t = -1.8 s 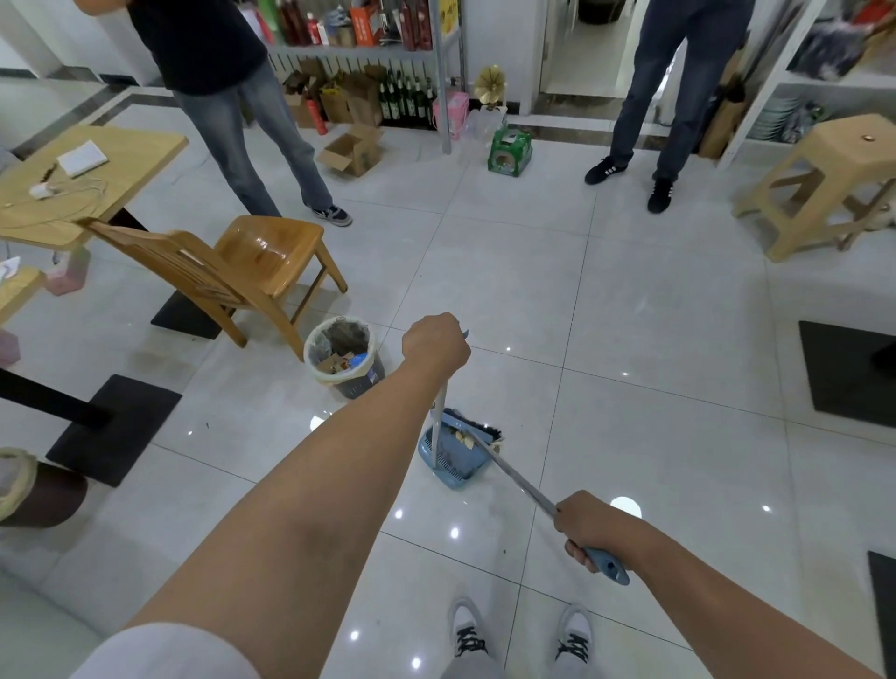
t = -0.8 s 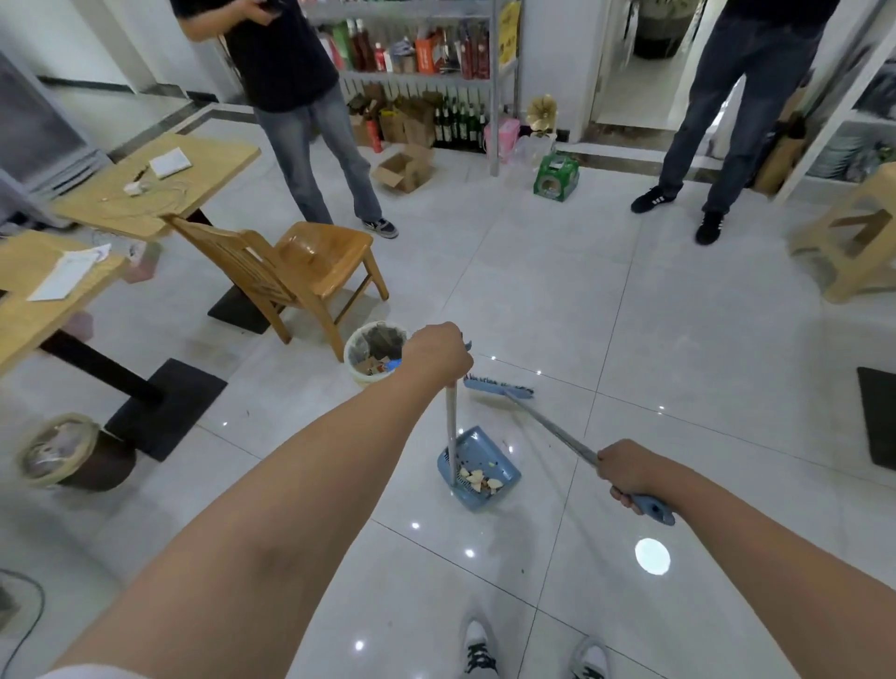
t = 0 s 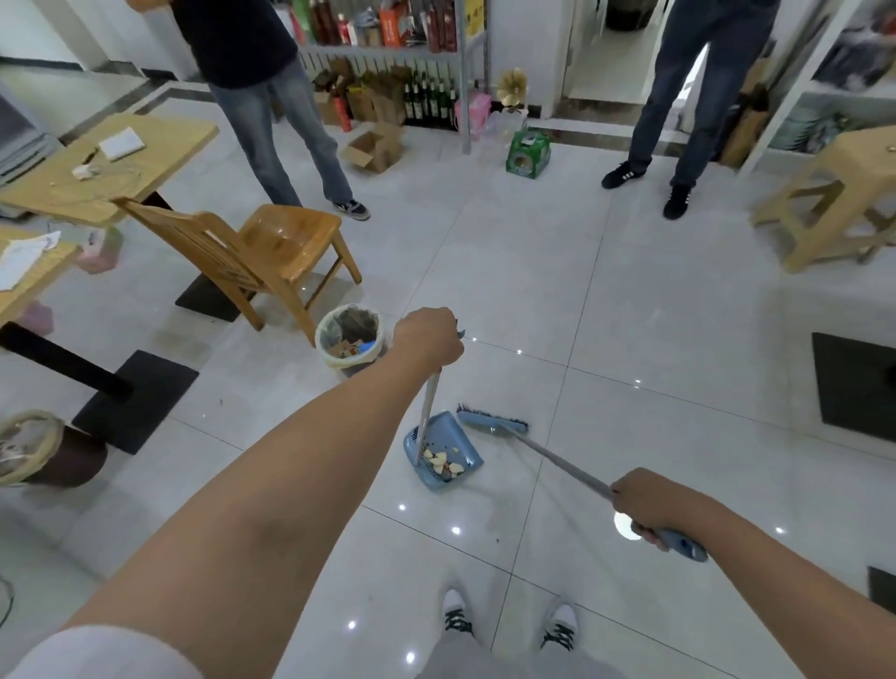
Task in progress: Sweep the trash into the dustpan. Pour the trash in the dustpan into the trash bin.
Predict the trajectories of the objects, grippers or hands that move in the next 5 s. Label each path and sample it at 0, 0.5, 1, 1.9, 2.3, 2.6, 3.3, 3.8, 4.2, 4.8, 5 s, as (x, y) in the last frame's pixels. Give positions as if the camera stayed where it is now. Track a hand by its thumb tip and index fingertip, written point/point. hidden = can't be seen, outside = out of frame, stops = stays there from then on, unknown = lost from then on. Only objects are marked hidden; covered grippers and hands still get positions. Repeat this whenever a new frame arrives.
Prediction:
blue broom with metal handle: (567, 466) (525, 484) (426, 516) (412, 494) (444, 535) (451, 509) (472, 435) (403, 372) (363, 335) (452, 279) (464, 266)
blue long-handled dustpan: (440, 447) (414, 455) (376, 463) (392, 512) (400, 538) (401, 531) (399, 428) (375, 361) (361, 321) (345, 275) (355, 270)
pile of pale trash scraps: (442, 463) (442, 463) (442, 463) hidden hidden (411, 460) (411, 351) (377, 342) (353, 336) (321, 328) (330, 328)
left hand: (448, 342)/(443, 339) (424, 387)/(423, 384) (407, 385)/(403, 385) unknown
right hand: (632, 506)/(631, 515) (555, 556)/(537, 550) (458, 561)/(449, 563) (429, 517)/(424, 520) (464, 550)/(465, 554) unknown

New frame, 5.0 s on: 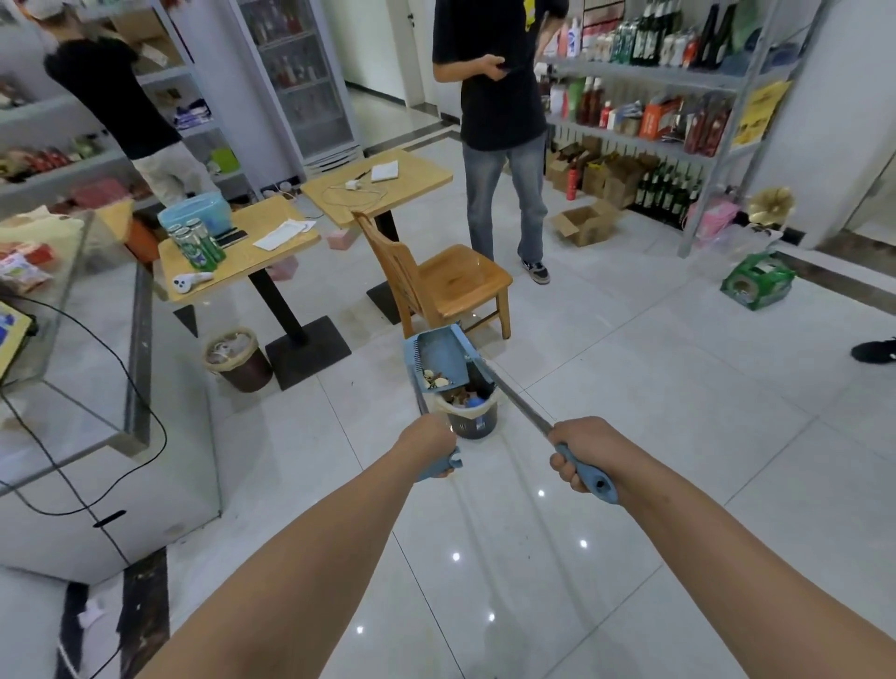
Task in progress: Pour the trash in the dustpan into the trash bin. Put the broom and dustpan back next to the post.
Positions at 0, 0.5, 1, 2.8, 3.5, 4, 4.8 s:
blue broom with metal handle: (529, 413) (560, 410) (564, 415) hidden hidden (59, 590) outside
blue long-handled dustpan: (437, 364) (459, 370) (474, 358) (329, 409) hidden hidden outside
pile of pale trash scraps: (435, 379) (448, 382) (473, 389) hidden hidden hidden hidden
left hand: (442, 429)/(449, 427) (463, 451)/(453, 448) (453, 451)/(451, 443) (334, 406)/(330, 412) unknown
right hand: (560, 447)/(558, 444) (591, 449)/(590, 452) (595, 455)/(590, 459) unknown

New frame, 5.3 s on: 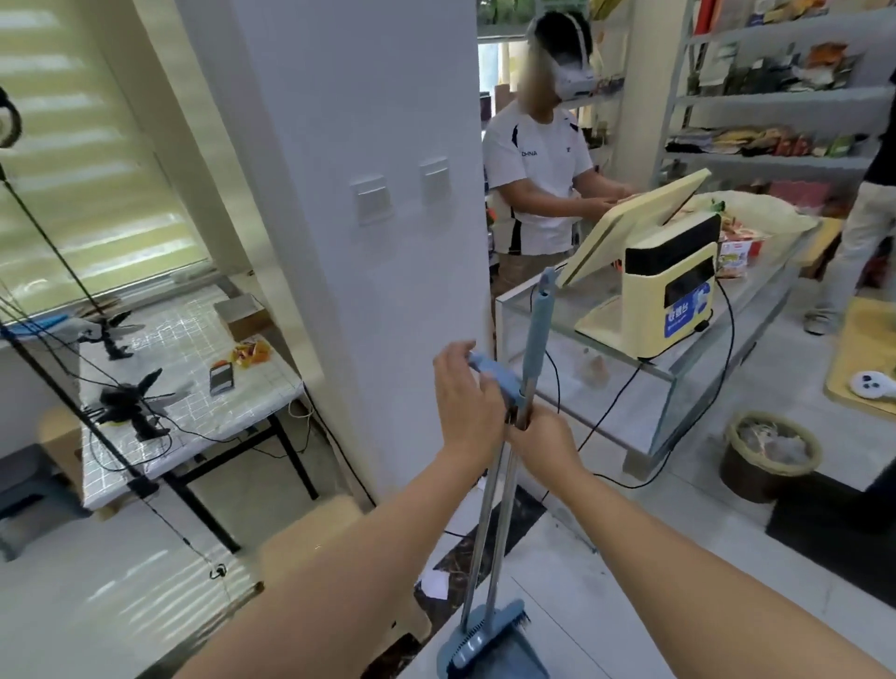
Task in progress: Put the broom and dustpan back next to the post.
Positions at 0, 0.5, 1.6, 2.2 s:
blue broom with metal handle: (512, 469) (509, 441) (492, 442) (469, 462)
blue long-handled dustpan: (487, 637) (512, 565) (496, 553) (456, 585)
left hand: (483, 379)/(477, 343) (525, 397)/(508, 392) (469, 387)/(466, 382) (467, 406)/(469, 408)
right hand: (499, 423)/(500, 427) (512, 419)/(499, 421) (481, 394)/(489, 385) (474, 397)/(492, 382)

